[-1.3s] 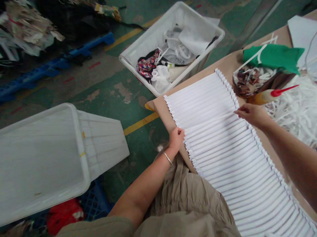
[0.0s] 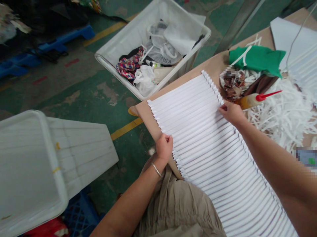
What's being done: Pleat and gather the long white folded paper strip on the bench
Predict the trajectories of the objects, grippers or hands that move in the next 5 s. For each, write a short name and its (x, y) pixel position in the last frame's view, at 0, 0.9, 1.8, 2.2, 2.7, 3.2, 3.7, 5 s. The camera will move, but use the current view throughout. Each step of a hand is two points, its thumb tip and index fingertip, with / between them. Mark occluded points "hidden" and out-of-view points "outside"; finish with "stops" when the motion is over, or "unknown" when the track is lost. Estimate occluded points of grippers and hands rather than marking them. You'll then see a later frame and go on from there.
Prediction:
thin white paper strip: hidden (248, 118) (196, 138) (194, 122) (194, 119) (193, 119) hidden hidden
thin white paper strip: hidden hidden hidden hidden hidden hidden (253, 114) (195, 138)
left hand: (170, 138)/(170, 141) (175, 146)/(175, 143) (174, 145)/(172, 149) (169, 135)/(168, 138) (169, 133)/(169, 136) (169, 133)/(169, 136) (166, 137)/(165, 135) (172, 145)/(172, 148)
right hand: (219, 110)/(221, 111) (249, 124)/(248, 123) (220, 134)/(220, 136) (218, 111)/(221, 112) (219, 106)/(220, 108) (217, 106)/(218, 106) (248, 117)/(249, 115) (218, 135)/(220, 139)

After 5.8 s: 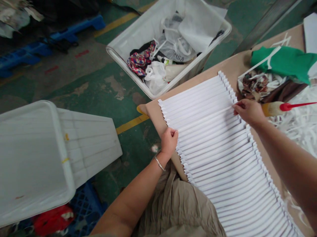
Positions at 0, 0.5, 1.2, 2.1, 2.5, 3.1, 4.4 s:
thin white paper strip: hidden hidden (273, 136) (207, 153) (202, 127) (201, 114) (198, 116)
left hand: (176, 132)/(176, 135) (176, 131)/(176, 134) (174, 137)/(172, 135) (184, 154)/(184, 157) (173, 136)/(172, 140) (172, 127)/(172, 130) (172, 126)/(170, 129)
right hand: (234, 108)/(235, 109) (231, 107)/(233, 108) (269, 138)/(275, 139) (234, 155)/(232, 156) (232, 121)/(235, 122) unknown

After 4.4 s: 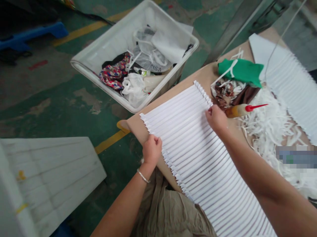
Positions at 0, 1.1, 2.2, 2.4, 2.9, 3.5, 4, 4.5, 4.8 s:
thin white paper strip: hidden (249, 126) (188, 124) (187, 120) (185, 118) (185, 119) hidden hidden hidden
left hand: (159, 139)/(158, 142) (186, 160)/(186, 158) (159, 138)/(160, 141) (159, 136)/(160, 138) (159, 135)/(159, 138) (159, 134)/(158, 137) (160, 139)/(156, 136) (179, 159)/(174, 150) (184, 168)/(178, 159)
right hand: (208, 112)/(210, 113) (241, 134)/(240, 135) (212, 114)/(213, 114) (210, 108)/(211, 108) (208, 105)/(209, 105) (206, 104)/(208, 104) (220, 141)/(219, 141) (253, 171)/(250, 170) (269, 174)/(267, 171)

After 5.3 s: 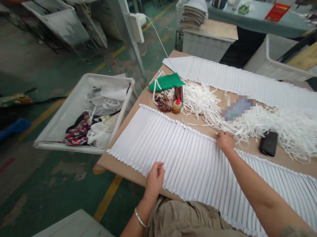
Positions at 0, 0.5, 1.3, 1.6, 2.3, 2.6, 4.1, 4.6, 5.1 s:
green fabric piece: (166, 82) (166, 82) (166, 82) (166, 82) (166, 82) (166, 82) (166, 82) (137, 86) (134, 89)
thin white paper strip: (218, 134) (207, 136) (141, 153) (139, 138) (139, 132) (139, 132) hidden hidden hidden
thin white paper strip: (155, 90) (155, 90) (155, 90) (155, 90) (155, 90) (155, 90) (151, 91) (133, 121) (145, 117)
left hand: (163, 169)/(163, 166) (162, 171)/(164, 168) (131, 163)/(132, 167) (122, 159)/(123, 162) (123, 156)/(124, 158) (123, 157)/(124, 158) (121, 136)/(123, 136) (125, 124)/(128, 120) (132, 133)/(132, 140)
right hand: (220, 137)/(220, 135) (205, 138)/(207, 138) (149, 145)/(155, 146) (152, 121)/(156, 120) (151, 114)/(153, 113) (151, 114)/(154, 113) (146, 92)/(149, 93) (128, 115)/(134, 119) (147, 88)/(146, 93)

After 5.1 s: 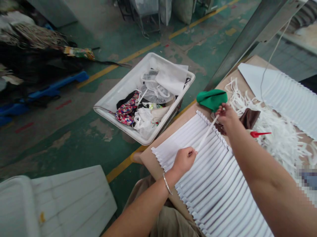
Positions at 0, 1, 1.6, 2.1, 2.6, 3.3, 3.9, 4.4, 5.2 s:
thin white paper strip: (207, 133) (190, 150) (189, 141) (188, 141) (187, 141) hidden hidden hidden hidden
thin white paper strip: hidden hidden hidden hidden hidden (229, 111) (233, 126) (192, 144) (185, 137)
left hand: (197, 152)/(194, 159) (168, 168)/(168, 172) (166, 160)/(166, 164) (166, 159)/(166, 163) (166, 159)/(166, 163) (161, 161)/(160, 159) (222, 158)/(227, 146) (168, 162)/(169, 166) (164, 155)/(164, 160)
right hand: (224, 100)/(221, 105) (206, 140)/(211, 141) (208, 128)/(210, 128) (207, 126)/(209, 125) (205, 125)/(208, 124) (228, 115)/(230, 114) (230, 158)/(231, 159) (215, 129)/(218, 131) (204, 122)/(206, 123)

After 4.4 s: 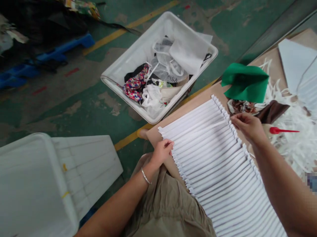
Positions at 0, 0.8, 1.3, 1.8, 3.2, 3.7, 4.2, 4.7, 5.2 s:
thin white paper strip: (202, 130) (194, 123) (194, 123) (192, 123) hidden hidden hidden hidden hidden
thin white paper strip: hidden hidden hidden hidden hidden (312, 102) (206, 142) (193, 124) (194, 119)
left hand: (174, 144)/(174, 147) (170, 137)/(169, 141) (170, 137)/(169, 140) (169, 136)/(168, 139) (178, 141)/(177, 141) (194, 136)/(196, 136) (187, 146)/(186, 150) (169, 135)/(168, 139) (168, 133)/(168, 137)
right hand: (231, 119)/(233, 121) (218, 110)/(220, 111) stops

